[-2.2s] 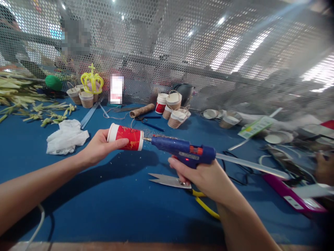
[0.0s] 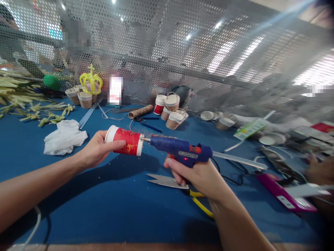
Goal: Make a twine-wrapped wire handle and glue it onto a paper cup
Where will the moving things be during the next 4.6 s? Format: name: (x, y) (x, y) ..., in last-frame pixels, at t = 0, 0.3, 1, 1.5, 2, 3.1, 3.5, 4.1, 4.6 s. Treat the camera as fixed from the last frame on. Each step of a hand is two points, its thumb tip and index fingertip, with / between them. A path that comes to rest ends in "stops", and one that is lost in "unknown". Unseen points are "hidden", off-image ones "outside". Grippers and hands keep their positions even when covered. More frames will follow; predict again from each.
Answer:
red and white paper cup: (125, 141) (124, 140) (125, 140) (128, 142) (139, 156) (137, 159) (135, 162) (133, 164) (128, 152)
blue hot glue gun: (184, 151) (186, 149) (187, 148) (192, 140) (176, 144) (171, 141) (158, 138) (150, 135) (171, 136)
left hand: (128, 142)/(127, 140) (128, 142)/(127, 140) (128, 144)/(127, 141) (129, 153)/(132, 150) (134, 171)/(144, 167) (140, 156)/(143, 157) (140, 158)/(140, 160) (141, 157)/(141, 157) (134, 147)/(133, 147)
right hand: (165, 158)/(168, 165) (167, 158)/(167, 164) (167, 158)/(170, 165) (174, 148)/(170, 147) (159, 152)/(160, 153) (159, 149)/(156, 145) (145, 150)/(141, 143) (138, 148)/(134, 145) (156, 147)/(153, 147)

